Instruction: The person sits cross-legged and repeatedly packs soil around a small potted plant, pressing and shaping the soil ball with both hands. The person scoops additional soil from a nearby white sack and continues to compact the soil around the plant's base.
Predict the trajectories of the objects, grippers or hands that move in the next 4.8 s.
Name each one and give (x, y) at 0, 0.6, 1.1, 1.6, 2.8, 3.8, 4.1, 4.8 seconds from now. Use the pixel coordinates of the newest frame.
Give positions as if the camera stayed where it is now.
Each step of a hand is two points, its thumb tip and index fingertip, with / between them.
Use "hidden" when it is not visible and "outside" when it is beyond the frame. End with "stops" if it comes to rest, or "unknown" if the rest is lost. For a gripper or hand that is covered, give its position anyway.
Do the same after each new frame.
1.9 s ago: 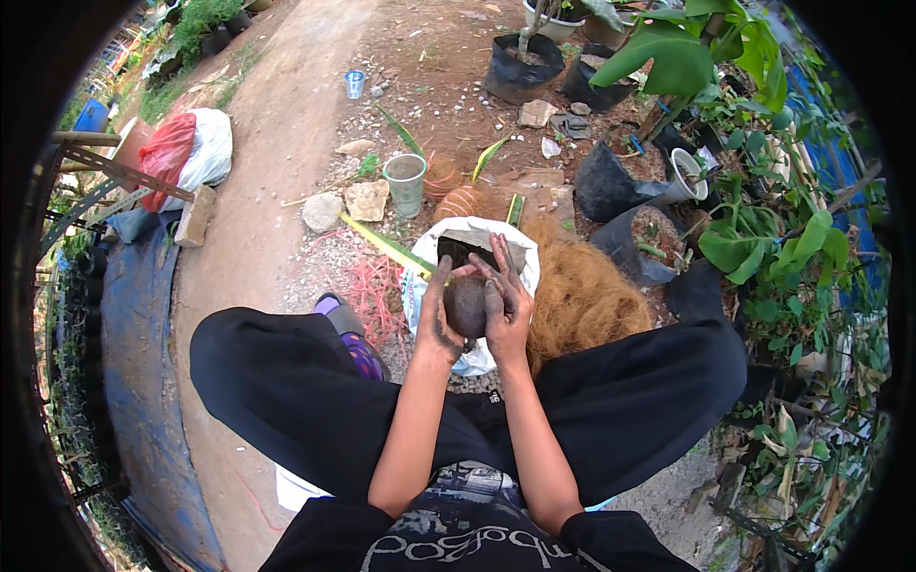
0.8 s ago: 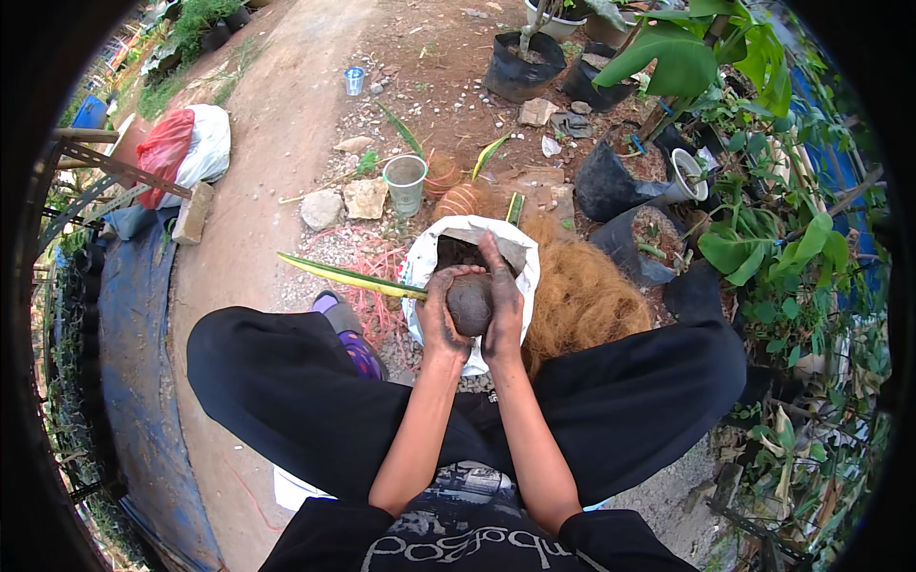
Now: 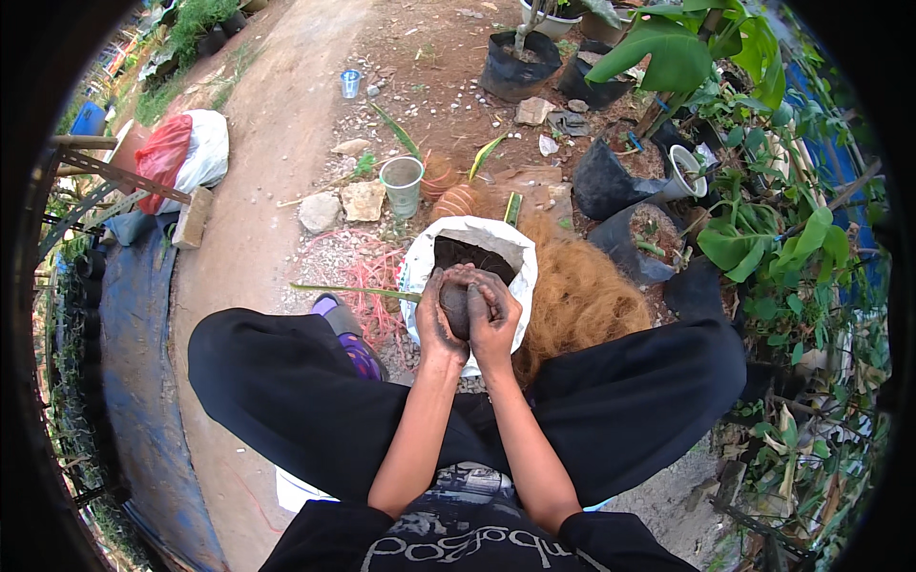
soil ball with snake plant leaf: (458, 305) (479, 307) (462, 309) (472, 306) (428, 289) (425, 287) (427, 291) (431, 292)
left hand: (435, 271)/(455, 269) (469, 277)/(472, 271) (437, 275)/(458, 278) (449, 271)/(453, 263) (403, 270)/(410, 259) (394, 267)/(404, 257) (398, 270)/(406, 263) (401, 269)/(411, 264)
right hand: (479, 286)/(470, 271) (498, 271)/(477, 259) (484, 278)/(478, 254) (489, 282)/(476, 281) (472, 280)/(476, 269) (458, 307)/(454, 291) (476, 274)/(467, 277) (489, 267)/(481, 274)

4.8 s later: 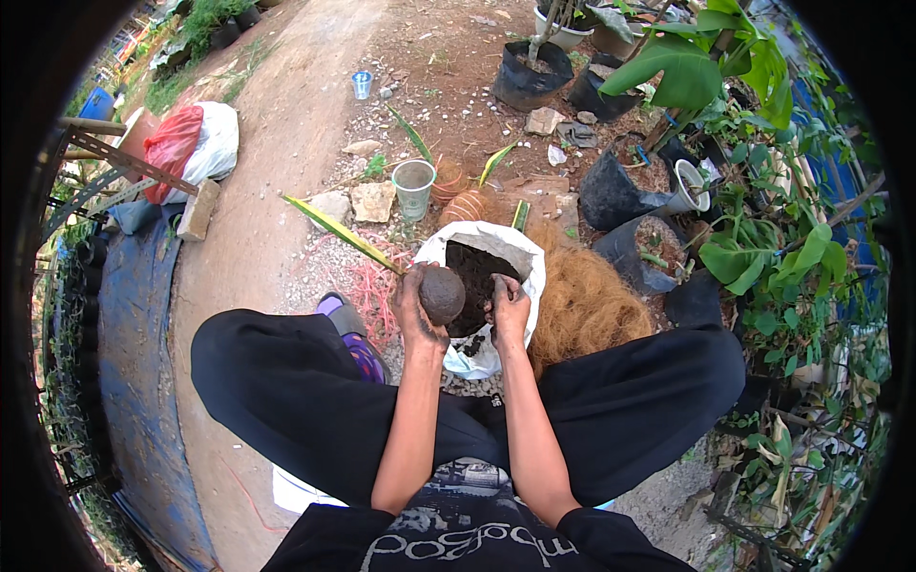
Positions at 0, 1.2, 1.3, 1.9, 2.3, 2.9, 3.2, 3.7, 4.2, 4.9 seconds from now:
right hand: (497, 272)/(489, 279) (469, 308)/(467, 291) (461, 312)/(462, 296) (497, 272)/(490, 279) (511, 268)/(500, 285) (515, 268)/(495, 264) (521, 265)/(498, 268) (513, 265)/(496, 273) (526, 266)/(513, 293) (534, 266)/(509, 283)

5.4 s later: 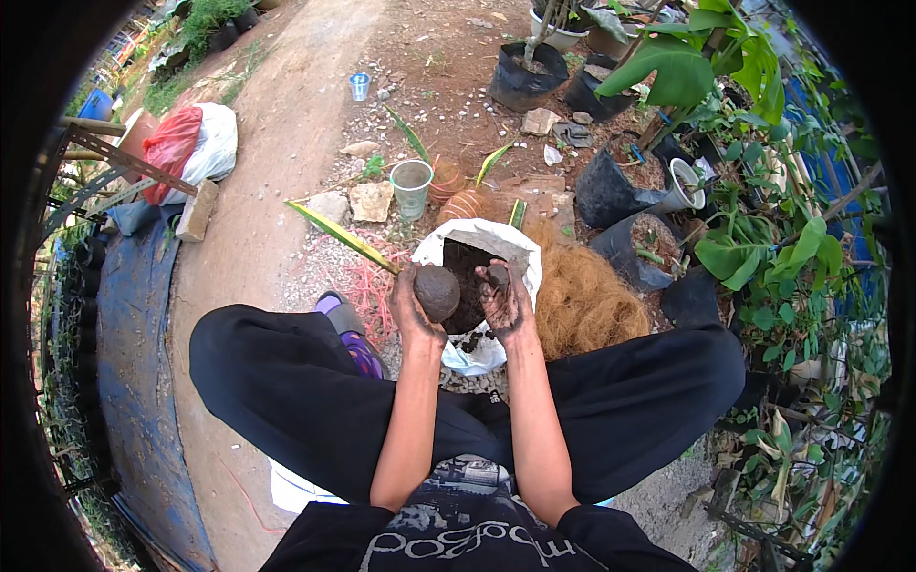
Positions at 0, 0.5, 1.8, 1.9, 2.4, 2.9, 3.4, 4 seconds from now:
soil ball with snake plant leaf: (437, 292) (446, 294) (470, 290) stops
small clump of dark soil: (497, 277) (496, 299) hidden hidden hidden hidden hidden hidden
left hand: (408, 269)/(417, 266) (415, 267)/(425, 267) (473, 277)/(462, 260) (474, 281)/(464, 261) (471, 278)/(464, 256) (477, 293)/(466, 255) (486, 303)/(463, 254) (467, 284)/(467, 256)
right hand: (518, 259)/(494, 261) (519, 263)/(509, 293) (490, 285)/(475, 261) (482, 286)/(473, 265) (476, 300)/(478, 265) (489, 290)/(478, 262) (500, 278)/(480, 262) (487, 287)/(478, 264)

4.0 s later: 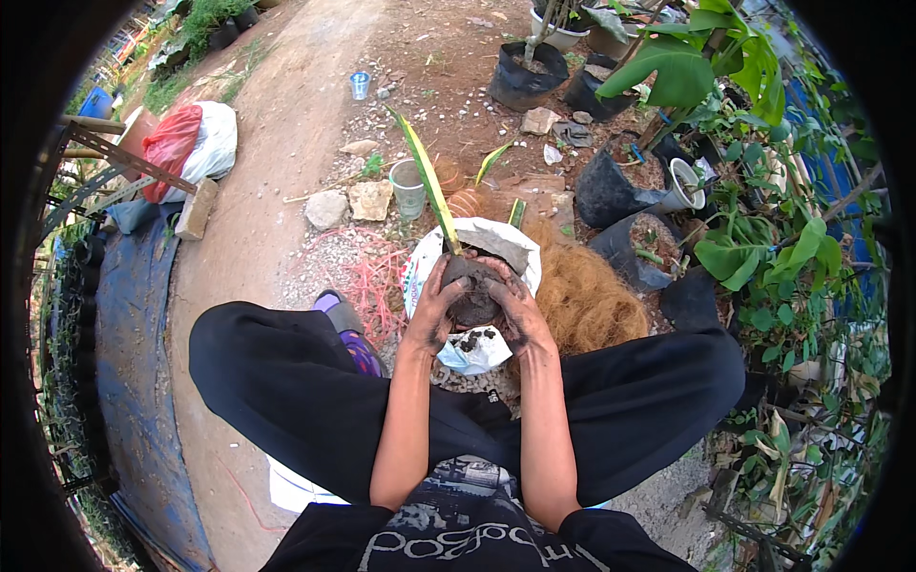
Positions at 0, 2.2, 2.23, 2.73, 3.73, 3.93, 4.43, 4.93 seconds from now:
soil ball with snake plant leaf: (472, 290) (473, 297) (473, 297) (474, 288) (481, 296) (476, 296) (482, 312) (480, 310)
left hand: (465, 283)/(466, 256) (469, 290)/(463, 261) (467, 289)/(464, 262) (454, 271)/(462, 254) (480, 295)/(471, 261) (470, 278)/(468, 262) (490, 293)/(484, 273) (477, 280)/(483, 276)
right hand: (486, 286)/(477, 263) (486, 286)/(478, 272) (484, 290)/(478, 272) (475, 292)/(477, 264) (488, 279)/(491, 271) (501, 265)/(481, 267) (540, 259)/(487, 249) (559, 262)/(510, 243)

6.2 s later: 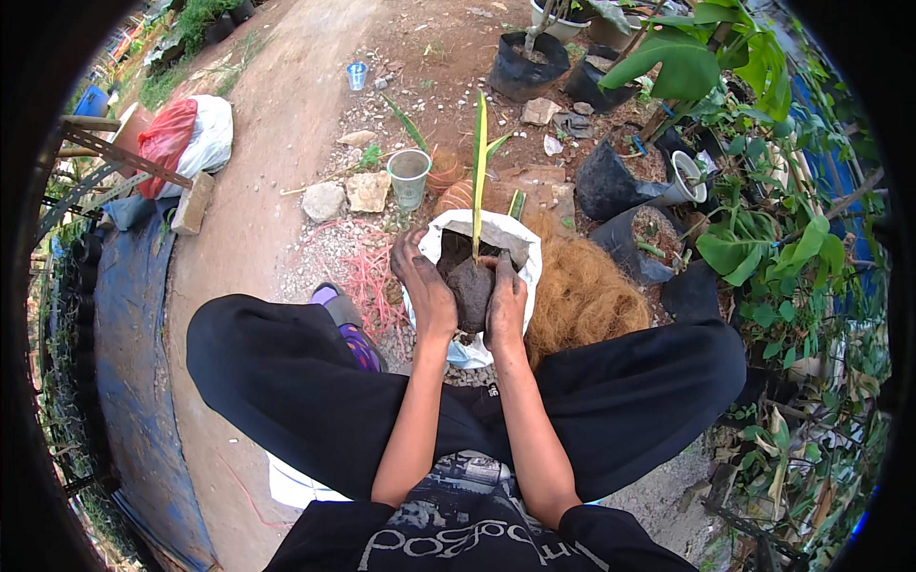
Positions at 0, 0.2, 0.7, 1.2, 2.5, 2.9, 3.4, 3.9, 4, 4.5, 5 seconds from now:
left hand: (444, 256)/(429, 232) (460, 255)/(445, 228) (449, 246)/(426, 235) (483, 263)/(482, 252) (452, 261)/(465, 263) (458, 255)/(470, 252) (453, 261)/(460, 263) (463, 264)/(468, 262) (462, 262)/(468, 259) (450, 253)/(468, 257) (458, 257)/(468, 256)
right hand: (498, 259)/(478, 265) (500, 259)/(482, 268) (496, 258)/(479, 270) (511, 254)/(486, 266) (545, 251)/(490, 250) (531, 250)/(479, 246) (525, 253)/(478, 238) (539, 252)/(494, 243) (526, 251)/(486, 248) (485, 274)/(480, 262) (528, 254)/(479, 236)

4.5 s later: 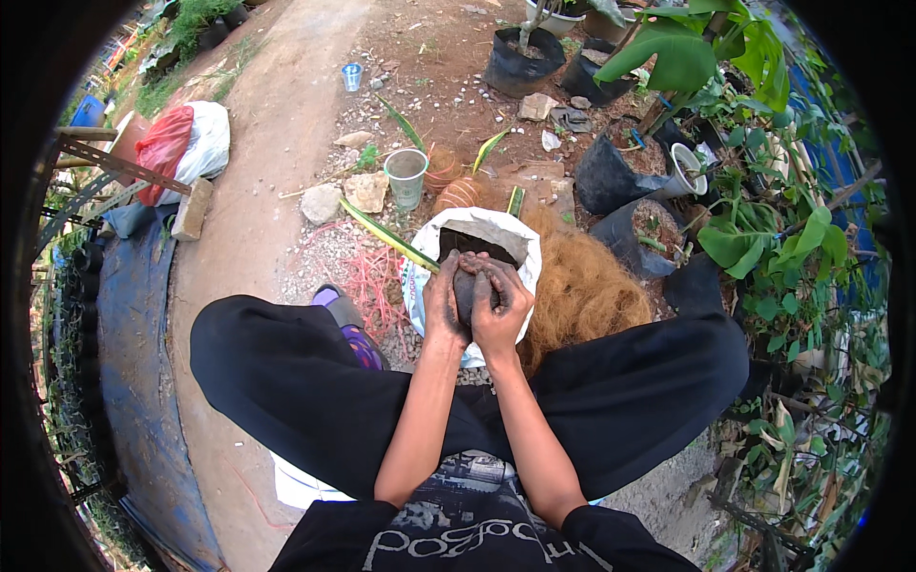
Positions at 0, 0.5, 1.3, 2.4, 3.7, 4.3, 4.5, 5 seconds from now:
left hand: (448, 253)/(466, 255) (456, 257)/(466, 255) (466, 265)/(477, 259) (455, 260)/(465, 253) (453, 263)/(462, 265) (444, 251)/(445, 253) (449, 250)/(470, 257) (462, 259)/(463, 254)
right hand: (484, 273)/(478, 261) (526, 252)/(477, 234) (539, 247)/(489, 225) (535, 247)/(477, 239) (527, 256)/(480, 250) (506, 255)/(475, 256) (496, 264)/(483, 264) (498, 259)/(479, 252)

